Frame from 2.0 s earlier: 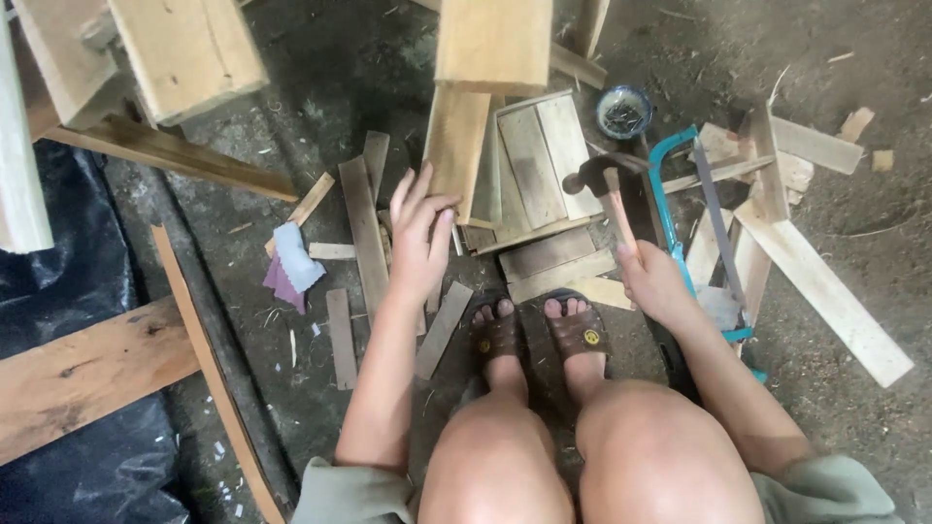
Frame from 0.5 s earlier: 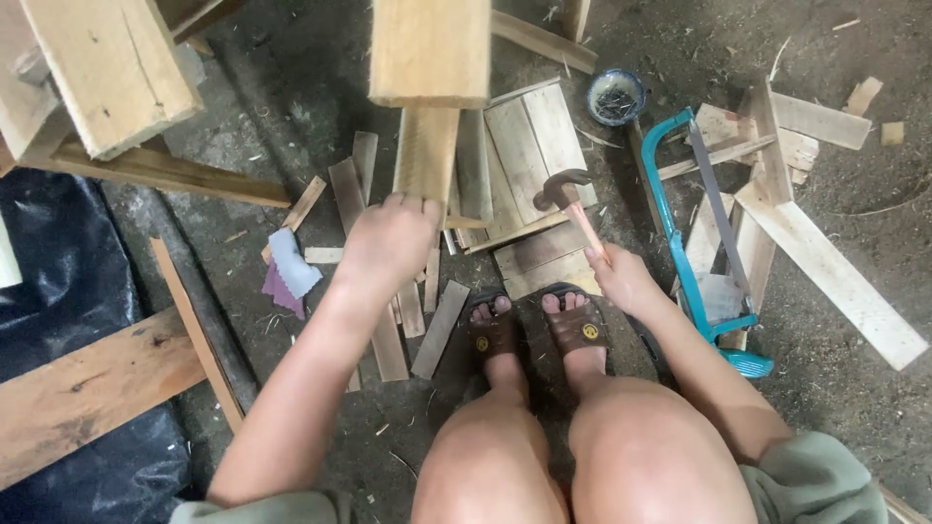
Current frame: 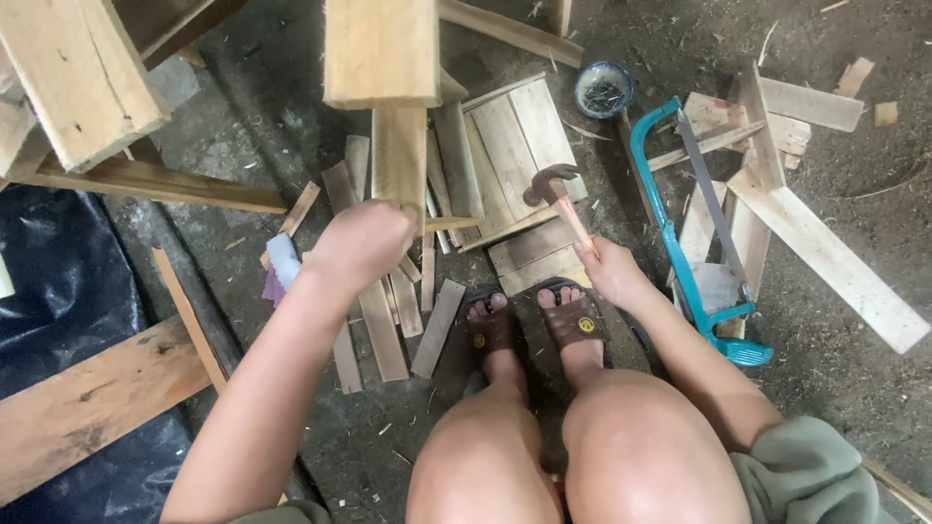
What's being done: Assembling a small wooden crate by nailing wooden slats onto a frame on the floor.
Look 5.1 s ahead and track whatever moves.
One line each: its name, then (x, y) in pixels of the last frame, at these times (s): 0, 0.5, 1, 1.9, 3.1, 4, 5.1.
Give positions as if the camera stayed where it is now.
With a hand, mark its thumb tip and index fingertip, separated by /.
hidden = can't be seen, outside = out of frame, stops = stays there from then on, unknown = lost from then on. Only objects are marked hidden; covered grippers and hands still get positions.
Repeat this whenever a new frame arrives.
claw hammer with wooden handle and black grip: (578, 230) (578, 229) (573, 212) (554, 193) (458, 237) (485, 249) (568, 214)
wooden frame with a wide yellowish slat: (400, 151) (401, 151) (421, 153) (416, 153) (406, 139) (386, 137) (405, 141)
left hand: (397, 236)/(388, 246) (418, 231)/(402, 240) (429, 245)/(413, 213) (459, 231)/(383, 152) (450, 237)/(406, 160) (427, 235)/(384, 165) (446, 231)/(427, 191)
right hand: (582, 244)/(586, 262) (575, 247)/(585, 263) (571, 230)/(591, 216) (556, 209)/(573, 184) (479, 247)/(487, 242) (518, 273)/(520, 258) (568, 238)/(588, 219)

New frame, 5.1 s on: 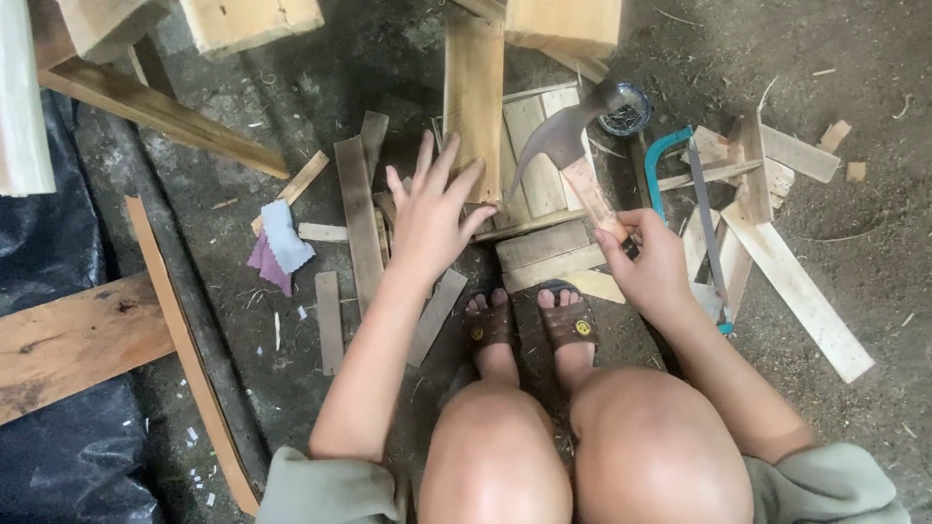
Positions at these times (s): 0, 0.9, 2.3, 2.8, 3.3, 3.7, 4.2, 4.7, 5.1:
claw hammer with wooden handle and black grip: (603, 213) (590, 234) (581, 231) (580, 220) (581, 221) (592, 218) stops
left hand: (493, 210)/(481, 167) (463, 246)/(460, 234) (396, 381)/(403, 372) (435, 254)/(436, 241) (483, 198)/(487, 196) (489, 210)/(471, 170) (488, 193)/(476, 138) (491, 195)/(481, 144) (487, 196)/(490, 149)
right hand: (601, 235)/(621, 220) (586, 245)/(603, 246) (580, 247)/(593, 250) (578, 235)/(585, 230) (578, 236)/(587, 231) (577, 226)/(593, 200) (502, 227)/(505, 195) (501, 217)/(497, 206) (500, 211)/(495, 204)

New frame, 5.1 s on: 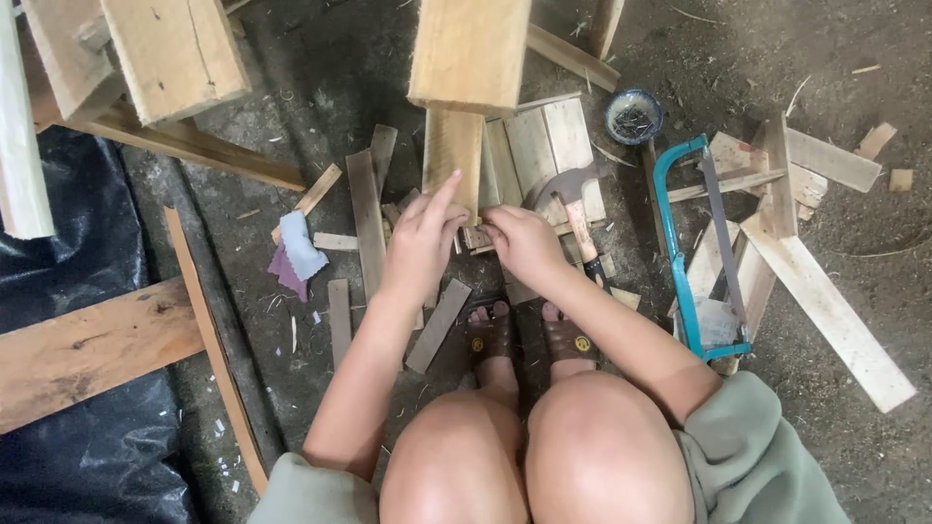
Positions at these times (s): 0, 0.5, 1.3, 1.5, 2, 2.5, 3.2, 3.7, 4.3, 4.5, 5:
claw hammer with wooden handle and black grip: (585, 240) (585, 240) (585, 240) (585, 240) (585, 240) (585, 240) (585, 240) (588, 242) (598, 232) (635, 237) (632, 264)
wooden frame with a wide yellowish slat: (453, 150) (457, 150) (458, 151) (459, 151) (458, 150) (460, 152) (457, 154) (460, 147) (467, 141) (463, 145) (494, 136)
left hand: (463, 217)/(460, 173) (468, 220)/(462, 182) (471, 228)/(460, 235) (474, 224)/(462, 236) (463, 222)/(468, 209) (470, 231)/(471, 206) (463, 227)/(463, 204) (460, 220)/(467, 201) (466, 219)/(471, 200) (465, 222)/(466, 189) (494, 223)/(500, 185)
right hand: (486, 228)/(482, 221) (490, 229)/(483, 220) (490, 228)/(487, 220) (491, 230)/(489, 220) (495, 230)/(485, 220) (493, 228)/(491, 226) (507, 229)/(501, 217) (590, 280)/(607, 279) (586, 251)/(594, 245) (616, 253)/(616, 249) (630, 289)/(641, 286)

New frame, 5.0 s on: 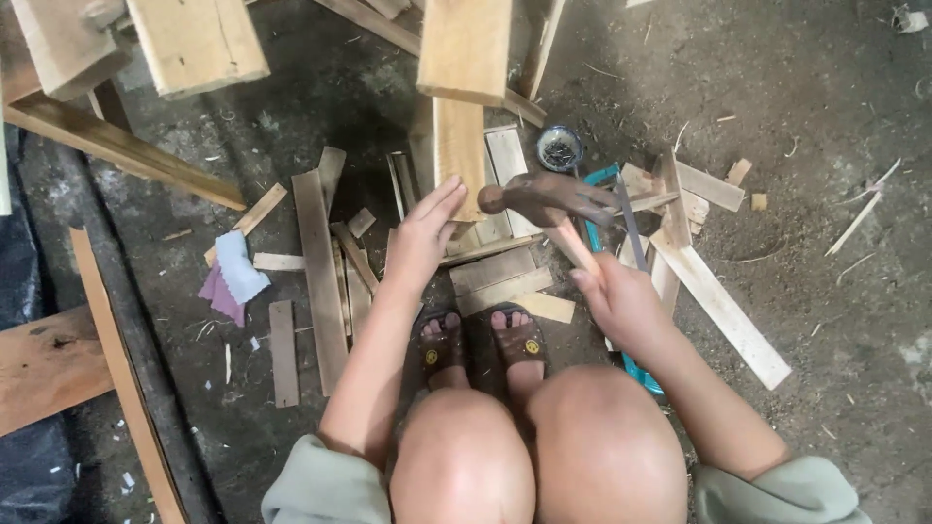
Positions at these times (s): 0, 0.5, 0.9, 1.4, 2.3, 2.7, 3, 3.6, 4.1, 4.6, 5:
claw hammer with wooden handle and black grip: (580, 255) (619, 239) (598, 236) (576, 246) (557, 256) (554, 258) (554, 256) (518, 229) (502, 242) stops
wooden frame with a wide yellowish slat: (459, 147) (451, 148) (447, 152) (436, 152) (430, 149) (429, 149) (429, 149) (425, 146) (432, 154) (428, 154) (425, 155)
left hand: (459, 225)/(465, 189) (453, 230)/(452, 183) (451, 230)/(450, 187) (470, 245)/(449, 197) (460, 226)/(451, 209) (459, 226)/(450, 210) (449, 237)/(446, 214) (446, 231)/(368, 174) (451, 241)/(394, 180) (452, 246)/(404, 183) (451, 245)/(413, 185)
right hand: (579, 276)/(587, 276) (600, 256)/(623, 262) (587, 250)/(607, 263) (573, 263)/(584, 268) (557, 275)/(563, 284) (557, 277)/(562, 284) (556, 276)/(562, 282) (526, 250)/(550, 251) (515, 257)/(543, 259) stops

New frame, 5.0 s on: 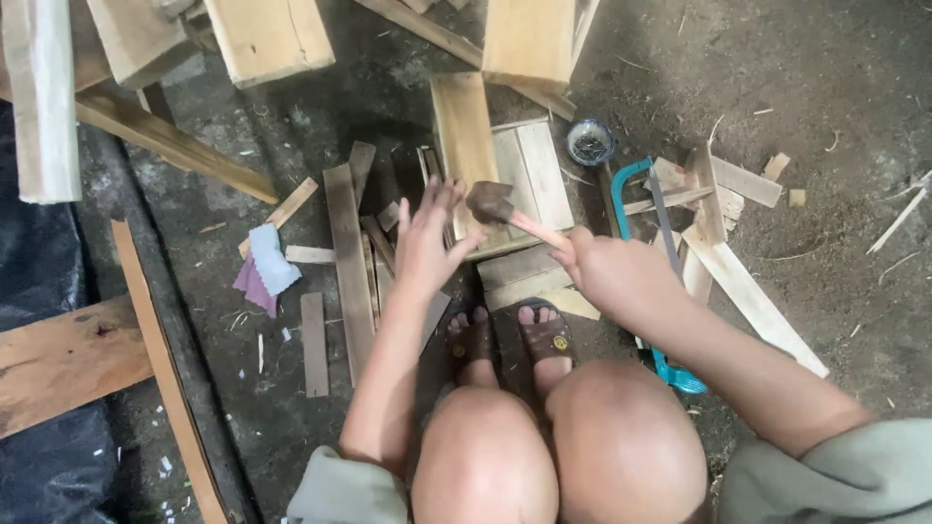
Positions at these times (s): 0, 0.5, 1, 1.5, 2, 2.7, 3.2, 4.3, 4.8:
claw hammer with wooden handle and black grip: (553, 239) (571, 244) (570, 227) (557, 240) (546, 236) (556, 242) (596, 252) (595, 214) (562, 232)
wooden frame with a wide yellowish slat: (466, 150) (463, 152) (464, 149) (462, 148) (463, 150) (462, 152) (426, 158) (486, 147) (468, 140)
left hand: (489, 239)/(453, 180) (481, 239)/(452, 183) (482, 237)/(469, 191) (481, 239)/(465, 190) (482, 239)/(460, 191) (483, 238)/(460, 194) (454, 235)/(430, 194) (470, 226)/(491, 193) (483, 231)/(475, 196)
right hand: (560, 255)/(585, 260) (580, 264)/(607, 272) (573, 246)/(599, 252) (561, 251)/(581, 256) (554, 253)/(578, 256) (563, 261)/(590, 264) (599, 270)/(616, 275) (596, 232)/(606, 245) (569, 250)/(580, 253)

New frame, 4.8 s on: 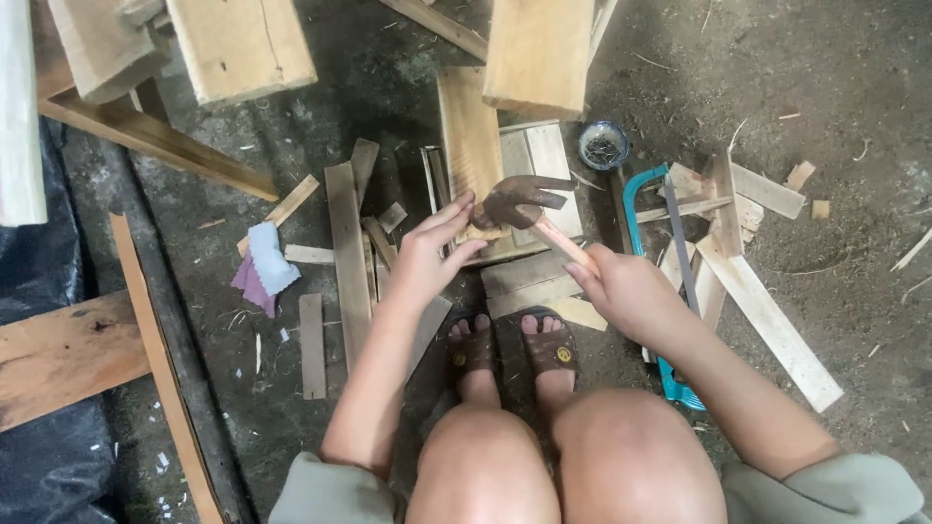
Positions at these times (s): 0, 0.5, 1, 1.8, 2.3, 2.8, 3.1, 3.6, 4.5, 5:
claw hammer with wooden handle and black grip: (569, 249) (565, 255) (567, 259) (571, 261) (587, 261) (579, 243) (571, 237) (575, 232) (558, 251) (588, 249)
left hand: (484, 247)/(476, 209) (481, 249)/(473, 213) (480, 253)/(472, 215) (484, 251)/(476, 214) (477, 253)/(427, 183) (484, 249)/(418, 183) (489, 255)/(429, 184) stops
right hand: (576, 270)/(588, 272) (574, 278)/(593, 276) (576, 281)/(599, 276) (574, 278)/(590, 275) (598, 279)/(620, 283) (584, 259)/(613, 265) (574, 244)/(614, 261) (562, 241)/(612, 261) (565, 272)/(593, 276) (595, 280)/(610, 281)

